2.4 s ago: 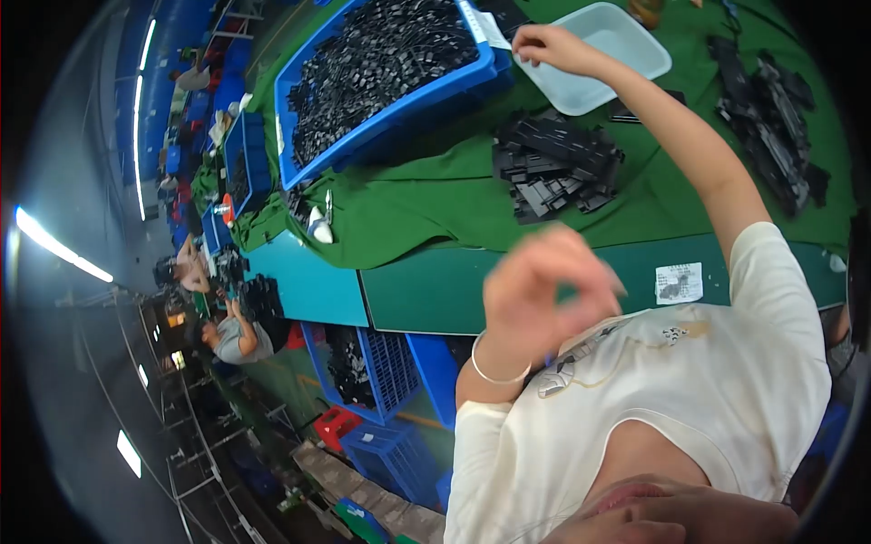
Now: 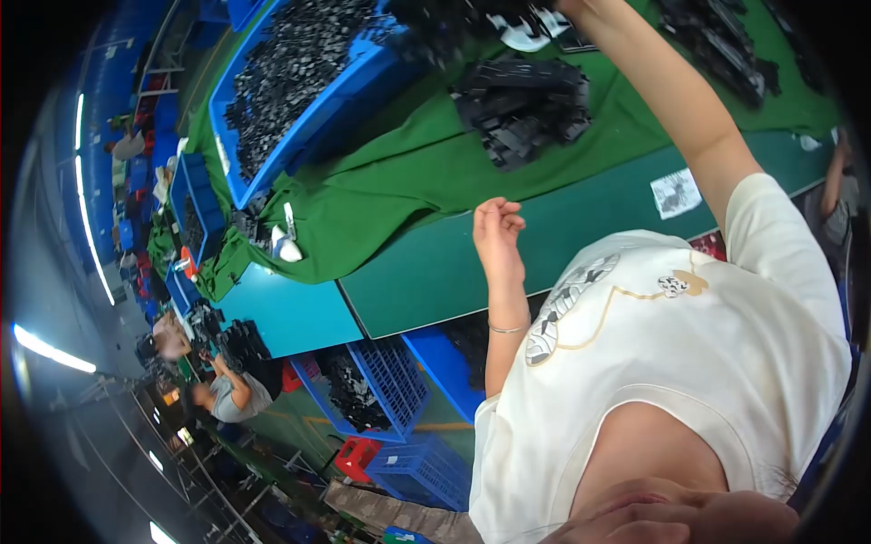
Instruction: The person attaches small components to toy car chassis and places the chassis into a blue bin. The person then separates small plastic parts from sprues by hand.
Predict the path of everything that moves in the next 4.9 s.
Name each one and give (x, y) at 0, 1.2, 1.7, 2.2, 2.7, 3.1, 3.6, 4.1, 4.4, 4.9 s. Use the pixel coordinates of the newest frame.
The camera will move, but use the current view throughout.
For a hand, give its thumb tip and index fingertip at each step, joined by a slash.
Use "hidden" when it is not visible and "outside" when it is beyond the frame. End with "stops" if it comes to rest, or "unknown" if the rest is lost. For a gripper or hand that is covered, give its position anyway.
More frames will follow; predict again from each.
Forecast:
white plastic tray: (533, 24) (533, 24) (533, 24) (533, 24) outside (674, 75) (665, 99) stops
bunch of black plastic sprues: outside outside outside outside outside (510, 185) (528, 176) (517, 171) stops
black plastic sprue: hidden hidden hidden hidden hidden hidden hidden hidden (568, 241) (596, 213)

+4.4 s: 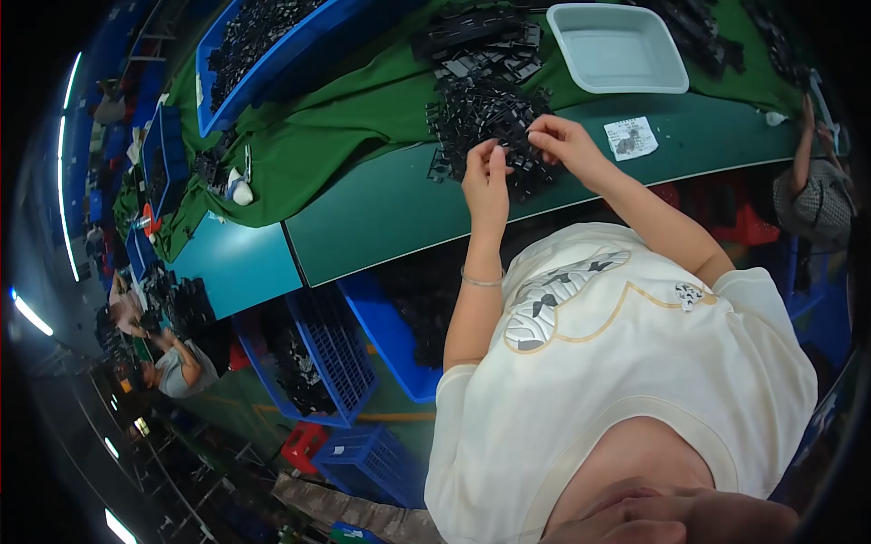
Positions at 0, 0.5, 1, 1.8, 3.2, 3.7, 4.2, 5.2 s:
black plastic sprue: (512, 141) (541, 120) (536, 103) (509, 86) (522, 81) (516, 66) (520, 57) (540, 114)
left hand: (497, 151)/(498, 147) (529, 126)/(532, 124) (519, 107)/(522, 109) (479, 64)/(486, 70) (510, 66)/(514, 74) (503, 52)/(509, 58) (518, 50)/(520, 61) (551, 126)/(545, 140)
right hand: (532, 137)/(530, 138) (563, 123)/(564, 121) (558, 107)/(561, 113) (542, 95)/(534, 104) (521, 100)/(523, 118) (523, 82)/(526, 100) (530, 59)/(524, 77) (543, 108)/(552, 131)

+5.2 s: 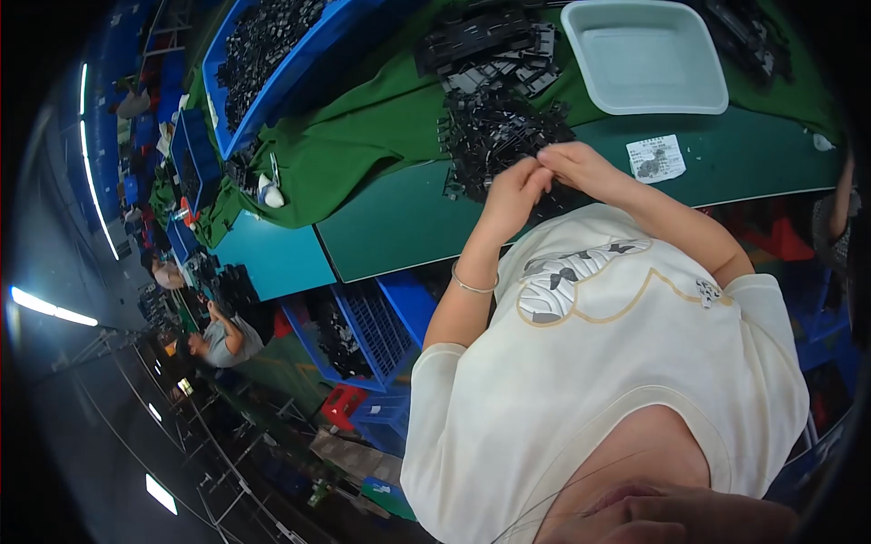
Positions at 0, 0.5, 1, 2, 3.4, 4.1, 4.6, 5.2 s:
black plastic sprue: (539, 163) (439, 160) hidden hidden hidden hidden hidden hidden
black plastic sprue: hidden hidden (443, 144) (508, 128) (516, 147) (511, 129) (491, 158) (488, 134)
left hand: (550, 177)/(545, 189) (438, 149)/(445, 157) (449, 142)/(454, 145) (498, 126)/(493, 127) (521, 147)/(517, 145) (506, 129)/(508, 134) (438, 125)/(447, 127) (467, 112)/(479, 116)
right hand: (541, 159)/(550, 183) (638, 44)/(642, 47) (538, 125)/(525, 102) (508, 137)/(513, 131) (530, 158)/(539, 162) (514, 152)/(522, 149) (517, 207)/(528, 203) (513, 138)/(514, 161)

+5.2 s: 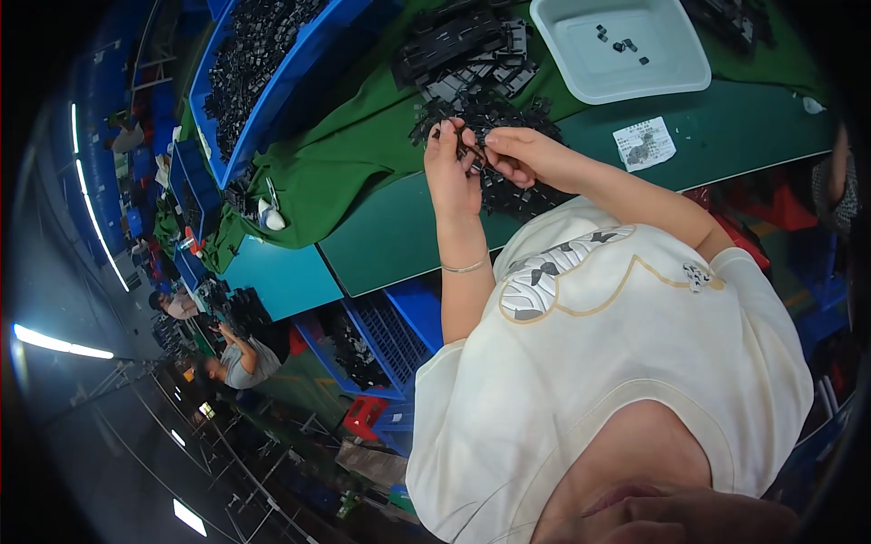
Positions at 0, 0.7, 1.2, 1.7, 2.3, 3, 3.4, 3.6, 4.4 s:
black plastic sprue: (465, 143) (471, 149) (471, 159) (468, 129) (466, 132) (490, 203) (525, 214) (527, 219) (512, 245)
left hand: (443, 123)/(455, 126) (451, 125)/(466, 126) (448, 128)/(463, 131) (459, 117)/(464, 113) (466, 127)/(471, 129) (501, 203)/(516, 218) (509, 187)/(538, 199) (521, 203)/(542, 213) (501, 234)/(507, 229)
right hand: (490, 144)/(495, 166) (492, 179)/(503, 176) (497, 173)/(504, 180) (490, 142)/(488, 145) (502, 114)/(504, 123) (599, 147)/(609, 168) (530, 204)/(532, 193) (540, 210)/(540, 201) (534, 250)/(535, 253)

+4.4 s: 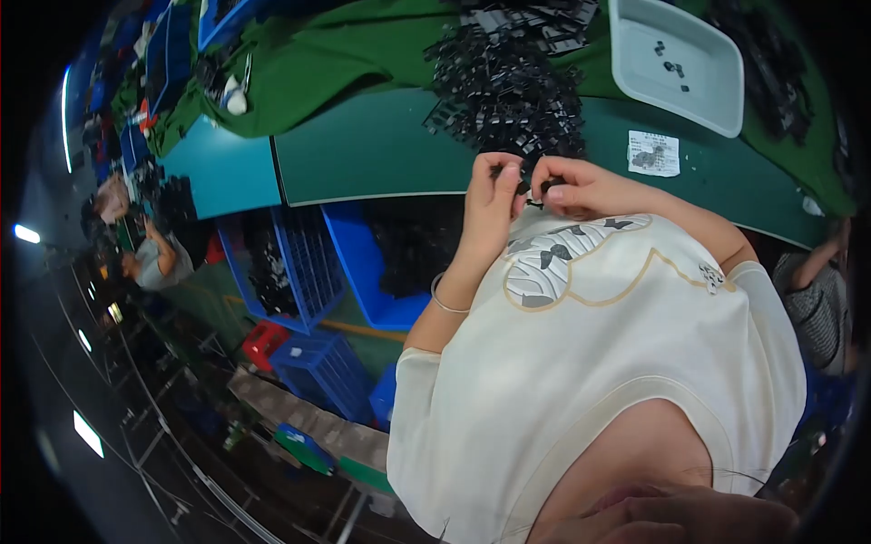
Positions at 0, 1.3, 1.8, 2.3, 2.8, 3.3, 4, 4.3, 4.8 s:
black plastic sprue: (520, 181) (420, 106) hidden hidden hidden hidden hidden hidden hidden
black plastic sprue: hidden hidden (525, 147) (573, 206) (554, 156) (466, 109) (438, 136) (422, 136) (493, 165)
left hand: (515, 165)/(517, 163) (420, 107)/(409, 108) (535, 161)/(521, 143) (578, 221)/(576, 223) (560, 148)/(551, 150) (478, 95)/(479, 106) (447, 133)/(434, 135) (437, 131)/(426, 131) (491, 138)/(498, 152)
right hand: (544, 194)/(541, 199) (654, 102)/(650, 91) (545, 148)/(545, 152) (589, 197)/(601, 215) (583, 157)/(573, 170) (534, 138)/(526, 148) (654, 52)/(659, 35) (560, 112)/(556, 96) (509, 175)/(504, 179)

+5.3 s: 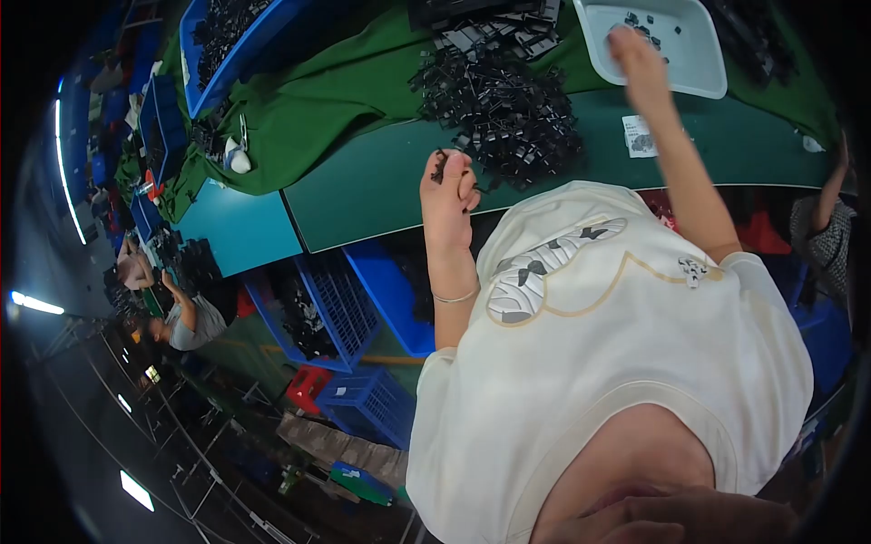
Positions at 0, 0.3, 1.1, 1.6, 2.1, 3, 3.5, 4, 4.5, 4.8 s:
black plastic sprue: (442, 169) (483, 156) (401, 206) (456, 183) (429, 144) hidden hidden hidden hidden hidden
black plastic sprue: hidden hidden hidden hidden hidden (503, 124) (449, 158) (474, 145) (452, 127) (380, 146)
left hand: (453, 153)/(459, 162) (503, 145)/(504, 156) (423, 185)/(432, 202) (421, 172)/(427, 179) (437, 134)/(442, 145) (518, 129)/(510, 124) (455, 144)/(460, 153) (440, 129)/(449, 138) (445, 114)/(458, 126) (365, 127)/(371, 130)
right hand: (609, 52)/(603, 48) (603, 46)/(604, 41) (597, 149)/(618, 179) (531, 236)/(537, 227) (554, 102)/(546, 103) (519, 117)/(524, 124) (560, 124)/(564, 147) (505, 188)/(504, 184) (472, 152)/(477, 152) (571, 62)/(564, 63)

